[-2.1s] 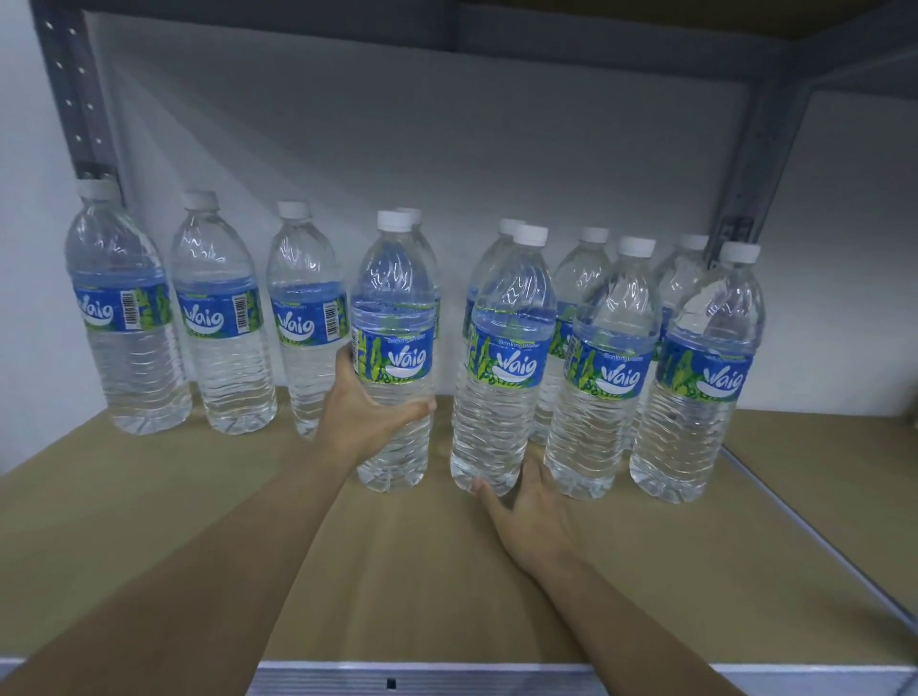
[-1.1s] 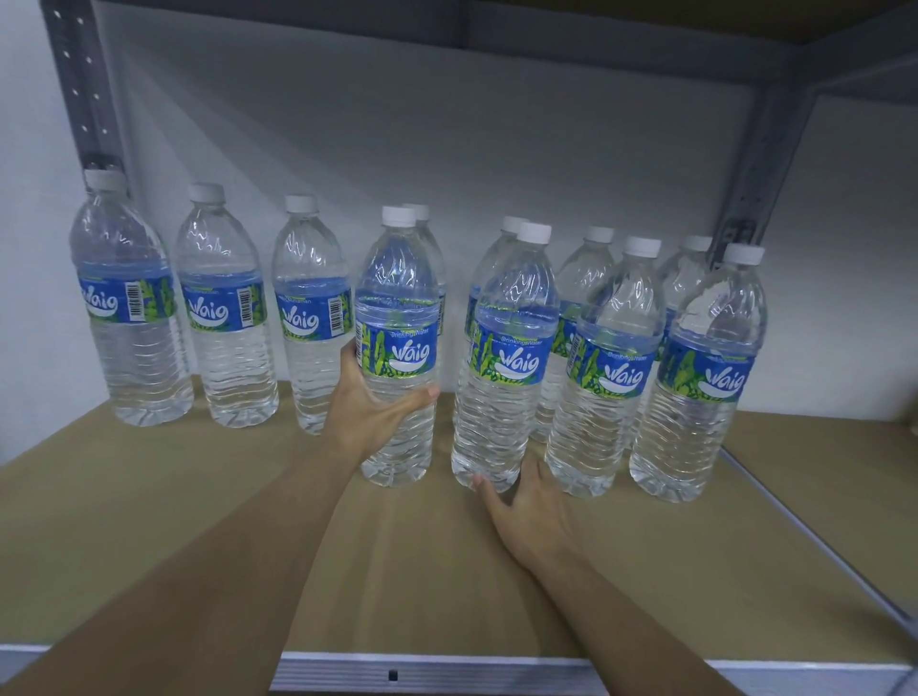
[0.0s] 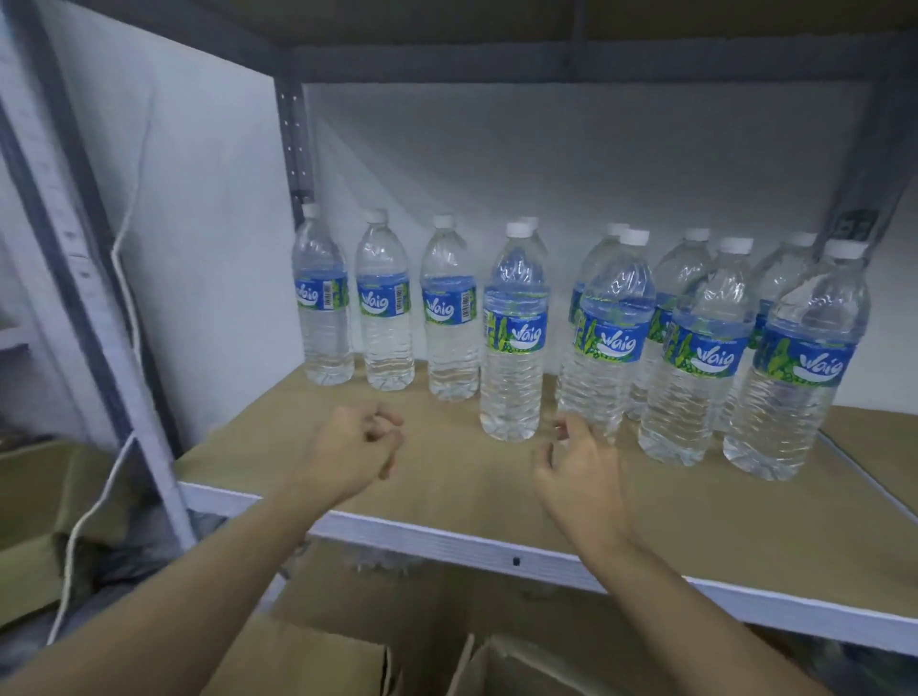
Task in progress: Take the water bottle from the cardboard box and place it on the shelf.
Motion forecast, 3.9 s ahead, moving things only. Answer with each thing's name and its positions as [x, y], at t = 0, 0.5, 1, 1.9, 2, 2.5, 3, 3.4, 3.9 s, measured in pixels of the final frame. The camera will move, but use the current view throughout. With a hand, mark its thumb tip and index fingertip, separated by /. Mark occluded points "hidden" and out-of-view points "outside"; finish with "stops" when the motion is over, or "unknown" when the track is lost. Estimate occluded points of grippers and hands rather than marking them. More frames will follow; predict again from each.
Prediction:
left hand: [396, 433]/[396, 430] outside outside outside outside outside outside outside outside
right hand: [545, 441]/[546, 420] outside/[270, 675] outside outside outside outside outside outside outside

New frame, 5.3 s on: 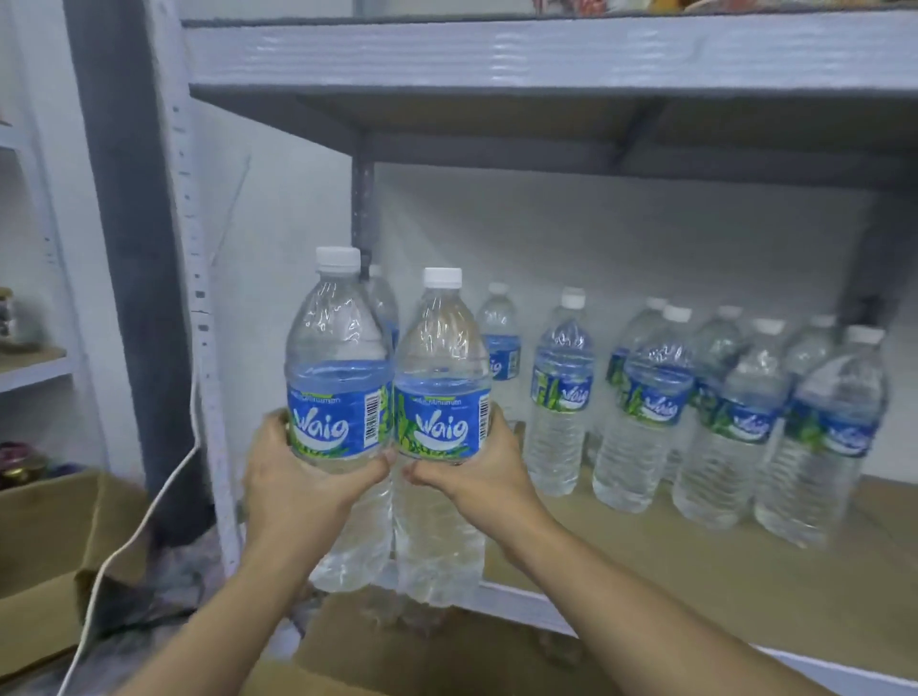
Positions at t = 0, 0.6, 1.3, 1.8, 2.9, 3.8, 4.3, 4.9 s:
clear water bottle with blue label: [341, 423] [410, 374] [392, 375] [392, 381] [421, 372] stops
clear water bottle with blue label: [440, 438] [486, 384] [494, 385] [491, 387] stops
left hand: [394, 464]/[328, 419] [450, 396]/[410, 374] [435, 399]/[393, 376] [435, 404]/[393, 381] [457, 392]/[419, 370] [457, 411]/[415, 365] [454, 417]/[410, 369] [454, 426]/[408, 380]
right hand: [405, 476]/[448, 414] [458, 404]/[497, 365] [464, 401]/[503, 369] [465, 406]/[501, 396] [473, 474]/[510, 453] stops

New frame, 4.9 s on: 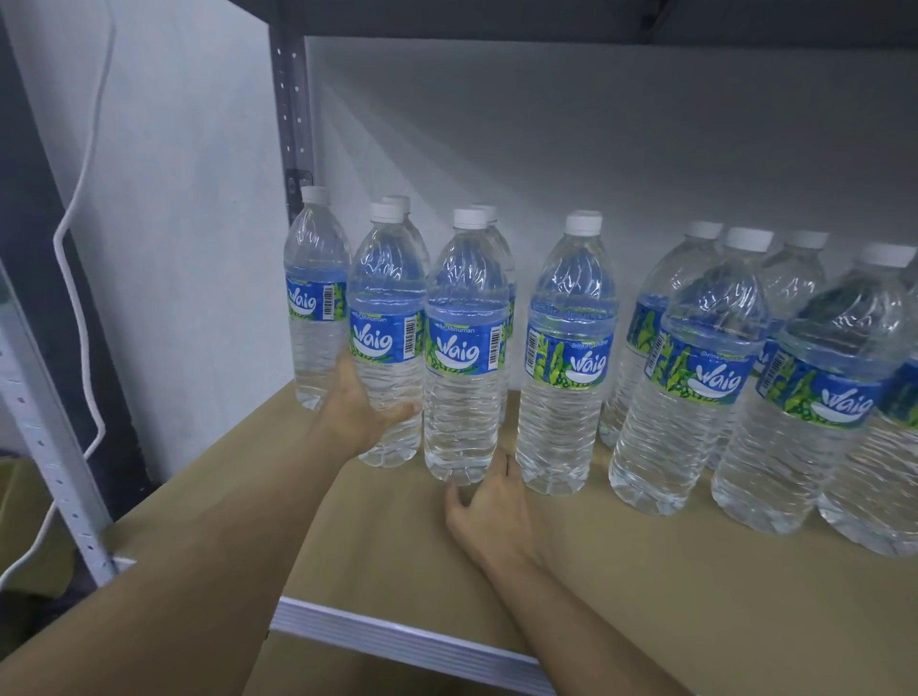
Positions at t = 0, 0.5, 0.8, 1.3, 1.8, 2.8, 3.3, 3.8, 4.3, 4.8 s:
left hand: [421, 409]/[359, 346] [302, 525]/[298, 506] outside/[97, 684] outside outside outside outside outside outside outside
right hand: [449, 476]/[492, 447] [432, 511]/[433, 491] [333, 657]/[338, 628] outside outside outside outside outside outside outside

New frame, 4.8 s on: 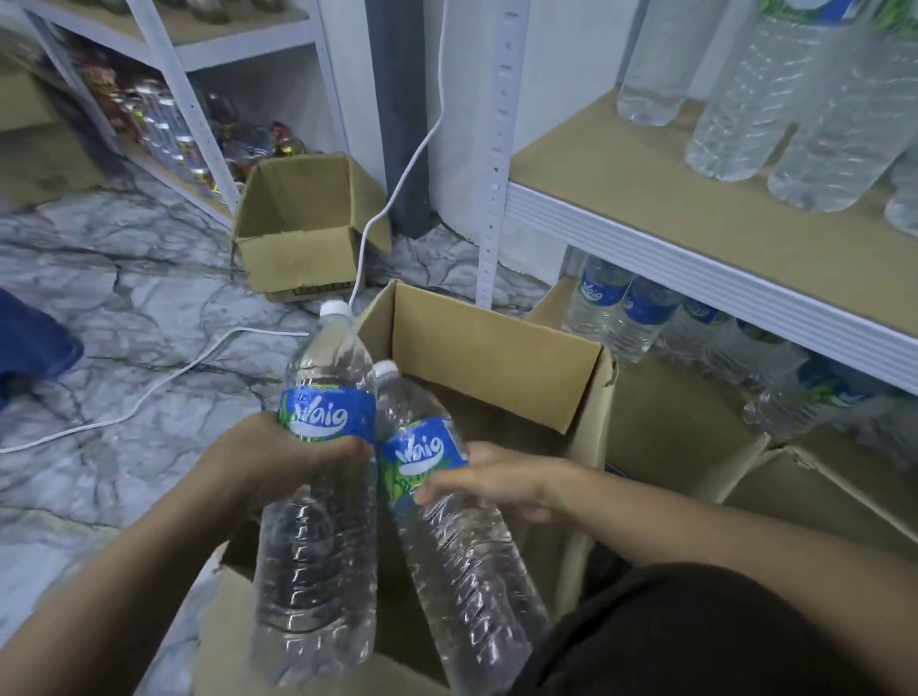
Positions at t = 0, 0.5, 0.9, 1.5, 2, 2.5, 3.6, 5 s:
clear water bottle with blue label: [321, 488] [344, 280] outside outside outside outside outside hidden
clear water bottle with blue label: [452, 524] [530, 308] outside outside outside outside outside outside
left hand: [371, 446]/[334, 456] [428, 342]/[366, 313] [724, 74]/outside outside outside [731, 2]/outside outside outside
right hand: [406, 503]/[406, 488] [471, 396]/[501, 302] [742, 113]/outside outside [910, 61]/outside [899, 54]/outside outside outside

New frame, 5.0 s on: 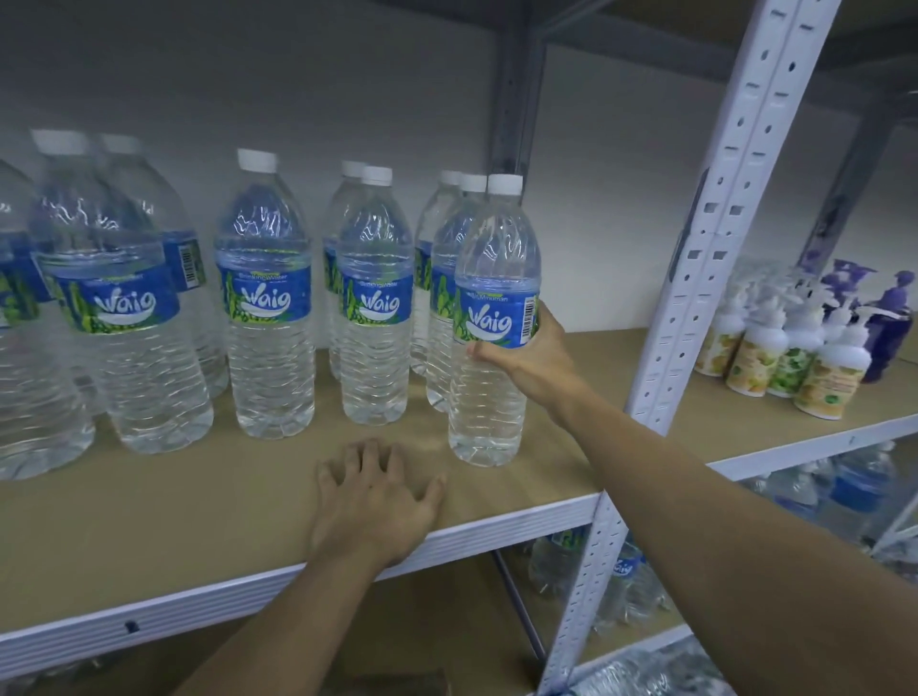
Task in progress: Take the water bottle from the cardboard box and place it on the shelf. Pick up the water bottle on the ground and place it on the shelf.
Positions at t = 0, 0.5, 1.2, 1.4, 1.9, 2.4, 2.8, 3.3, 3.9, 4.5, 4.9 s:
left hand: [436, 470]/[400, 445] [437, 471]/[399, 448] [437, 470]/[400, 447] [437, 468]/[401, 446] [439, 474]/[417, 437] [526, 631]/[513, 601] outside outside outside outside outside
right hand: [464, 356]/[497, 312] [439, 370]/[516, 303] [459, 379]/[493, 314] [464, 375]/[497, 310] [494, 416]/[505, 370] [660, 661]/[643, 617] outside outside outside outside outside

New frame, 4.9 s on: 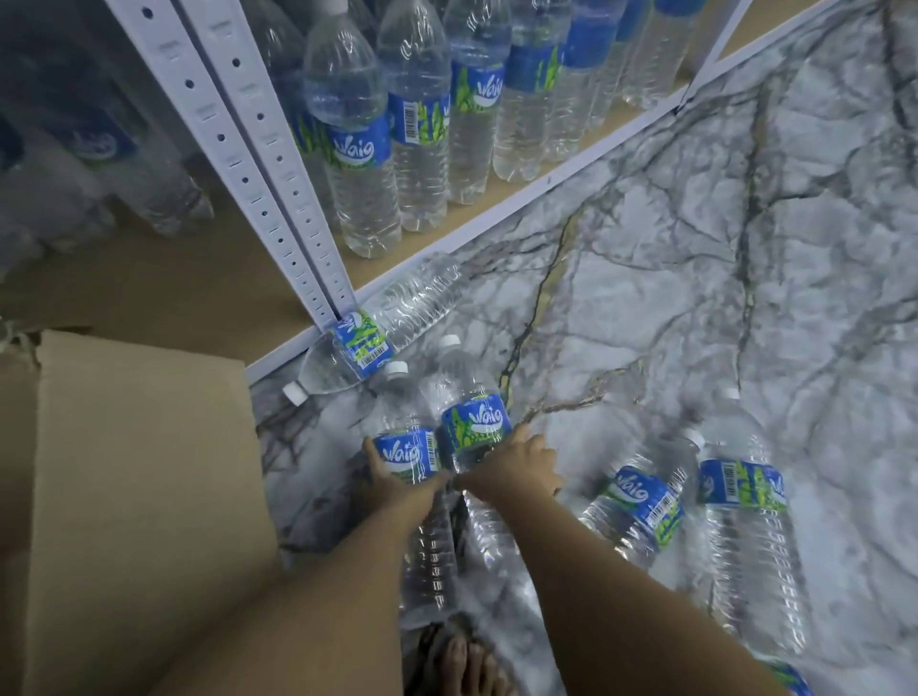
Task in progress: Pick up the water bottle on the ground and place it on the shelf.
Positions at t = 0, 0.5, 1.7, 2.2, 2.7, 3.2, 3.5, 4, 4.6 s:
left hand: [453, 474]/[359, 438] [467, 475]/[418, 476] unknown
right hand: [449, 472]/[528, 427] [461, 472]/[514, 452] unknown

